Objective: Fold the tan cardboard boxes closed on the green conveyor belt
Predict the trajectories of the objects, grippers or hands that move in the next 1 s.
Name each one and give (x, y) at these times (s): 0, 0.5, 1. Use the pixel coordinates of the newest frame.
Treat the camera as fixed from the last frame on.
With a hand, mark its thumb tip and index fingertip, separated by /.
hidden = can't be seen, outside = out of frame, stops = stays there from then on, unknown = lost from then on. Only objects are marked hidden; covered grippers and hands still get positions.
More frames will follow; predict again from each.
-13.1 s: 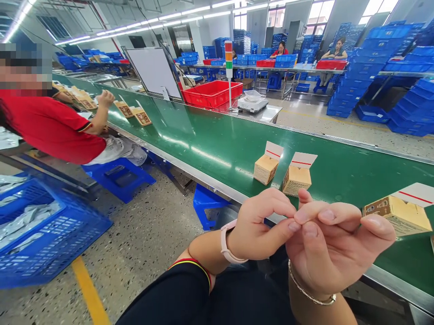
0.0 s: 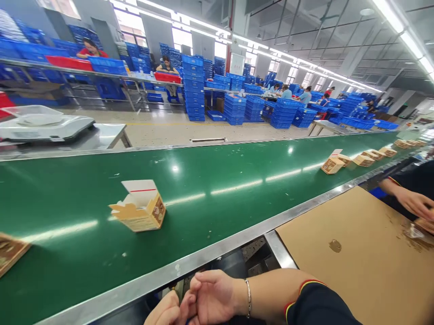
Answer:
tan cardboard box: (141, 210) (141, 210) (181, 194)
right hand: (196, 277)/(200, 288) (211, 226)/(219, 221) (182, 201)/(180, 192)

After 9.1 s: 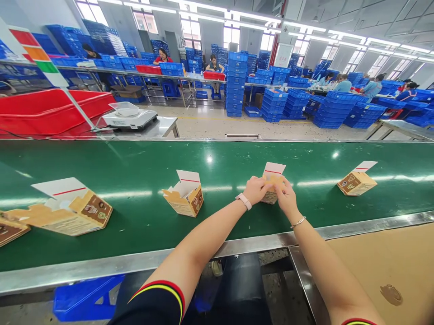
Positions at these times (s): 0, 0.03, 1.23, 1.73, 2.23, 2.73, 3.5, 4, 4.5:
tan cardboard box: (272, 187) (273, 187) (282, 189) (282, 189) (282, 189) hidden hidden hidden hidden
tan cardboard box: (185, 198) (185, 198) (221, 192) (237, 193) (262, 192) stops
tan cardboard box: (73, 212) (73, 212) (73, 212) (73, 212) (73, 212) (168, 196) (158, 198) stops
tan cardboard box: (11, 230) (11, 230) (11, 230) (11, 230) (11, 230) (11, 230) (11, 230) (92, 212) (141, 207)
left hand: (270, 187)/(269, 187) (271, 185)/(269, 185) (211, 196)/(215, 182) (238, 187)/(234, 181) (162, 230)/(135, 222) (181, 193)/(187, 189) (173, 191)/(167, 188) (145, 201)/(145, 199) (169, 196)/(164, 189)
right hand: (274, 185)/(272, 186) (275, 183)/(273, 186) (227, 199)/(232, 184) (240, 185)/(248, 181) (206, 212)/(210, 191) (180, 194)/(183, 183) (190, 200)/(201, 184) (146, 206)/(145, 204) (177, 196)/(190, 183)

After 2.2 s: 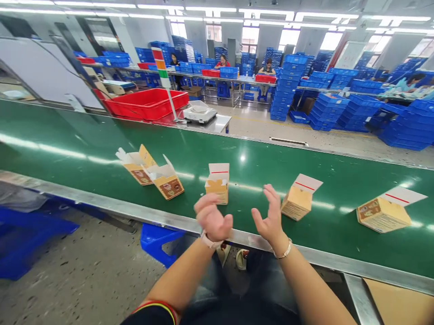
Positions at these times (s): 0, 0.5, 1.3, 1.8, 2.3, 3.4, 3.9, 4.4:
tan cardboard box: (217, 188) (228, 186) (238, 186) stops
tan cardboard box: (167, 183) (167, 183) (167, 183) (193, 184) (213, 189) (232, 192) stops
tan cardboard box: (140, 168) (140, 168) (140, 168) (140, 168) (140, 168) (214, 180) stops
left hand: (228, 212)/(214, 200) (234, 186)/(237, 184) (230, 183)/(224, 179) (210, 185)/(208, 183) (223, 186)/(220, 179) (217, 173)/(213, 168) (223, 212)/(227, 208) (252, 225)/(254, 226)
right hand: (256, 208)/(265, 191) (233, 187)/(236, 178) (242, 194)/(254, 182) (208, 189)/(206, 188) (228, 188)/(239, 179) (218, 178)/(231, 176) (238, 211)/(263, 201) (262, 225)/(289, 215)

